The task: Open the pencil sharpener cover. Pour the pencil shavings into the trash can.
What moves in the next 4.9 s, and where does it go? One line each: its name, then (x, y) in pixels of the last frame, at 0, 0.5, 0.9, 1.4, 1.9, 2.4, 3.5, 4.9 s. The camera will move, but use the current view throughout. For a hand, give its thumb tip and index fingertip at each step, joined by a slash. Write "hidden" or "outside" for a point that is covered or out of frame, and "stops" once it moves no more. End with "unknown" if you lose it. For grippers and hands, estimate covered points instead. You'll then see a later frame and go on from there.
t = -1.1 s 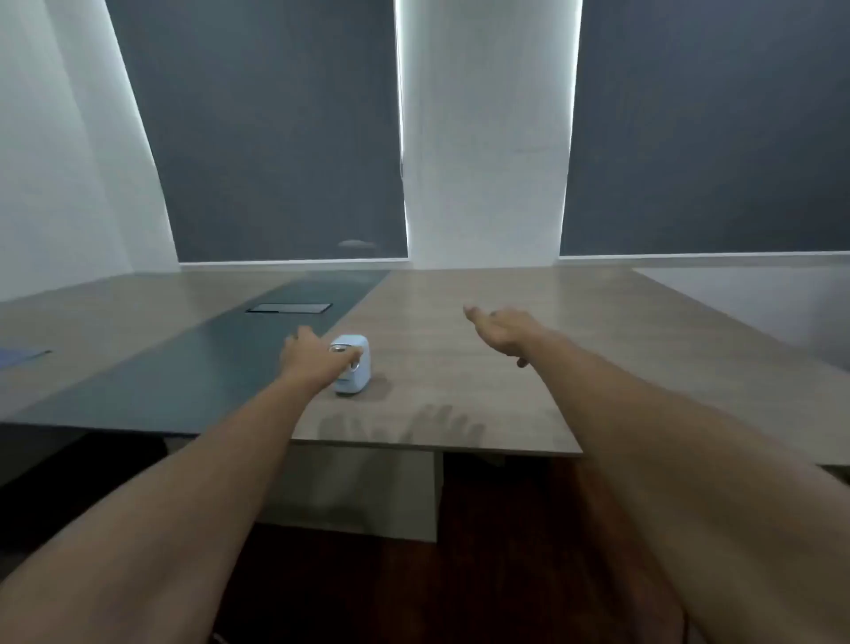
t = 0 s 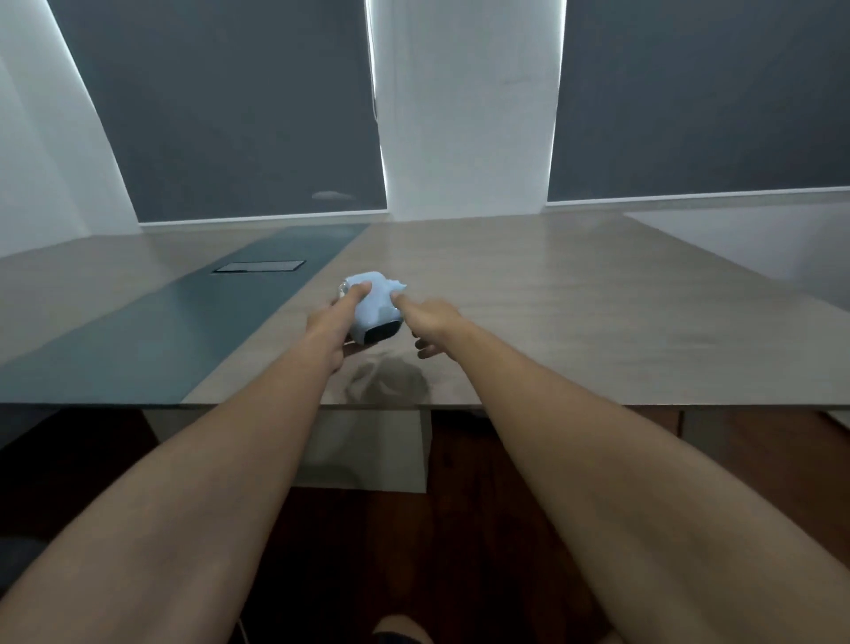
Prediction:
light blue pencil sharpener: (373, 307) (464, 268) (456, 288) (447, 332) (437, 328) stops
translucent shavings drawer (sharpener cover): hidden hidden (540, 299) (541, 344) (664, 338) outside outside outside
left hand: (372, 286)/(364, 299) (467, 246)/(459, 257) (467, 269)/(441, 273) (478, 335)/(430, 315) (564, 263)/(523, 264) outside outside outside
right hand: (395, 291)/(399, 315) (482, 254)/(482, 276) (549, 274)/(559, 292) (543, 336)/(558, 325) (680, 336)/(688, 320) outside outside outside

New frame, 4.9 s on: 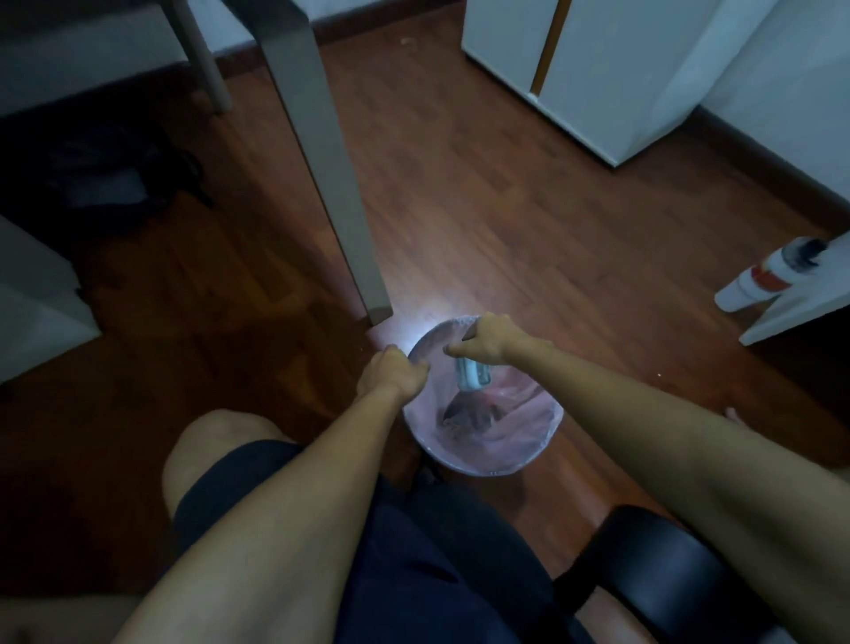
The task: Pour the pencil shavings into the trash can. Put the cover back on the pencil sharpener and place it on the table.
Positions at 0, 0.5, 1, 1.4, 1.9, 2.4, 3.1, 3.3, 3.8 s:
translucent shavings drawer (sharpener cover): (473, 370) (429, 145) hidden hidden hidden hidden hidden hidden hidden
left hand: (426, 358)/(396, 358) (307, 127)/(269, 152) unknown
right hand: (446, 346)/(475, 359) (363, 52)/(439, 125) unknown

